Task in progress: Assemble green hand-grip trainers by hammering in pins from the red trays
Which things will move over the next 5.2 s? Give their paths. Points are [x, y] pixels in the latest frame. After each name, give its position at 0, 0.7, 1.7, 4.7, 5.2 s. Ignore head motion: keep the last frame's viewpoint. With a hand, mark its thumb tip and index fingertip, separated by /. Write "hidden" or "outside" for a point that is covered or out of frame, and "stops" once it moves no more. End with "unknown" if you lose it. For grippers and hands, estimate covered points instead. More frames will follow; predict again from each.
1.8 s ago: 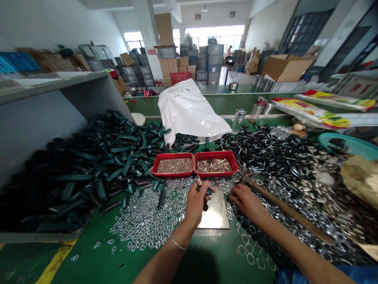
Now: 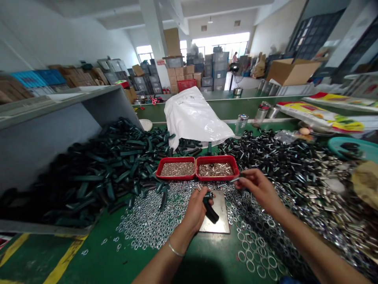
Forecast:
green grip handle with adjuster barrel: [210, 209] [208, 209] [210, 208] [203, 202] [202, 202]
black-knobbed adjusting screw: [237, 178] [216, 198] [212, 198] hidden hidden
left hand: [207, 186]/[208, 191] [211, 189]/[211, 193] [207, 192]/[205, 197] [209, 173]/[209, 177] unknown
right hand: [243, 178]/[243, 174] [220, 204]/[219, 203] [214, 195]/[214, 208] unknown

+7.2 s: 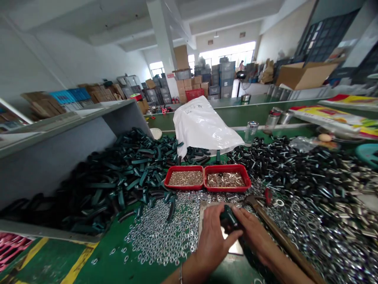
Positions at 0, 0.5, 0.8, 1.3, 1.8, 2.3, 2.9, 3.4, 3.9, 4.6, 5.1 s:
green grip handle with adjuster barrel: [232, 222] [226, 229] [226, 233] [232, 237] [236, 239] [234, 243] [232, 251] [218, 239] [215, 243] stops
green hooked grip handle: hidden hidden hidden [208, 228] [215, 230] [214, 234] [216, 234] [207, 231] [203, 231] stops
left hand: [237, 234]/[222, 205] [209, 160]/[207, 159] [213, 156]/[211, 152] [206, 235]/[209, 224] [222, 213]/[220, 213] [220, 207]/[227, 217] [228, 231]/[224, 215] [225, 229]/[219, 213] [216, 180]/[216, 182] [215, 178]/[216, 176] [206, 214]/[206, 216]
right hand: [235, 209]/[226, 215] [231, 209]/[226, 214] [231, 208]/[228, 214] [234, 207]/[231, 212] [238, 210]/[241, 218] [230, 212]/[234, 221] [232, 224]/[229, 231] [225, 206]/[221, 198] [227, 182]/[228, 183] [224, 206]/[226, 211] [221, 209]/[222, 212]

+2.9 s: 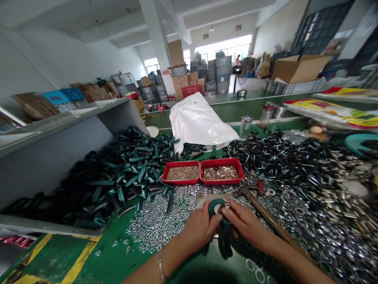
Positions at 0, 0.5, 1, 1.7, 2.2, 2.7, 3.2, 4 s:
wooden-handled claw hammer: [272, 222] [272, 222] [272, 222] [272, 222] [272, 222] [272, 222] [277, 228] [253, 214]
green grip handle with adjuster barrel: [226, 235] [214, 226] [211, 230] [211, 230] [211, 230] [211, 230] [216, 222] [217, 219]
green hooked grip handle: [210, 221] [203, 220] [199, 219] [199, 219] [199, 219] [201, 216] [203, 212] [208, 209]
left hand: [220, 216]/[218, 203] [218, 215]/[214, 202] [212, 173]/[212, 175] [209, 171]/[211, 168] [201, 204]/[202, 206] [207, 208]/[207, 212] [215, 226]/[214, 209] [214, 220]/[211, 203]
right hand: [223, 210]/[221, 216] [218, 195]/[216, 189] [222, 175]/[223, 175] [218, 196]/[220, 201] [216, 199]/[217, 202] [214, 199]/[214, 201] [252, 206]/[256, 203] [239, 207]/[244, 216]

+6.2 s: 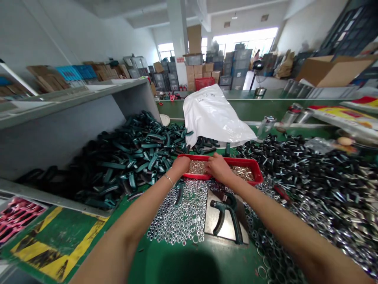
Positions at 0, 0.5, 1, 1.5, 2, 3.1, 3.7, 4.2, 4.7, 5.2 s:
wooden-handled claw hammer: [298, 249] [298, 249] [298, 249] [298, 249] [295, 258] [271, 228] [262, 219] [275, 229] [277, 232] [276, 214]
green grip handle with adjuster barrel: [221, 216] [221, 216] [221, 216] [221, 216] [221, 220] [226, 219] [226, 219] [226, 219] [226, 219] [226, 223]
right hand: [208, 168]/[209, 171] [204, 163]/[204, 165] [233, 205]/[235, 208] [229, 208]/[227, 210] [266, 220]/[259, 216] [263, 229]/[265, 239] [257, 216]/[262, 229] [271, 224]/[265, 239] [271, 225]/[266, 238] [265, 209]/[267, 221]

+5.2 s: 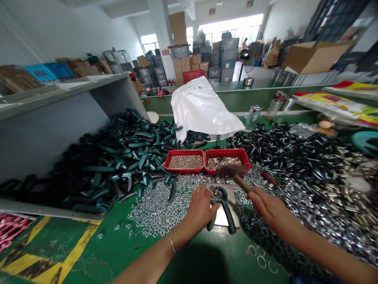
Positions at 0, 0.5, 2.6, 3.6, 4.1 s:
wooden-handled claw hammer: [256, 197] [251, 198] [268, 230] stops
green grip handle with adjuster barrel: [213, 212] [212, 215] [109, 244] stops
green hooked grip handle: [227, 211] [227, 212] [123, 239] stops
green grip handle with adjuster barrel: hidden hidden [186, 211] [187, 193] [208, 200]
metal coil spring: hidden hidden hidden [220, 216] [225, 207]
left hand: [218, 206]/[213, 200] [218, 206]/[211, 199] [179, 203]/[185, 202] [182, 193]/[188, 189] [217, 194]/[216, 198]

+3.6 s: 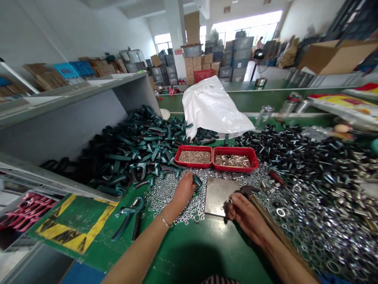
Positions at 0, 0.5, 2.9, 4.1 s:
green grip handle with adjuster barrel: [196, 184] [216, 192] [221, 184] [226, 187]
metal coil spring: [227, 205] [233, 198] [234, 177] [218, 173]
left hand: [192, 184]/[197, 181] [225, 187]/[224, 190] [227, 184]/[224, 175] [226, 173]/[227, 177]
right hand: [233, 198]/[231, 199] [236, 193]/[235, 193] [235, 177]/[234, 174] [294, 185]/[291, 184]

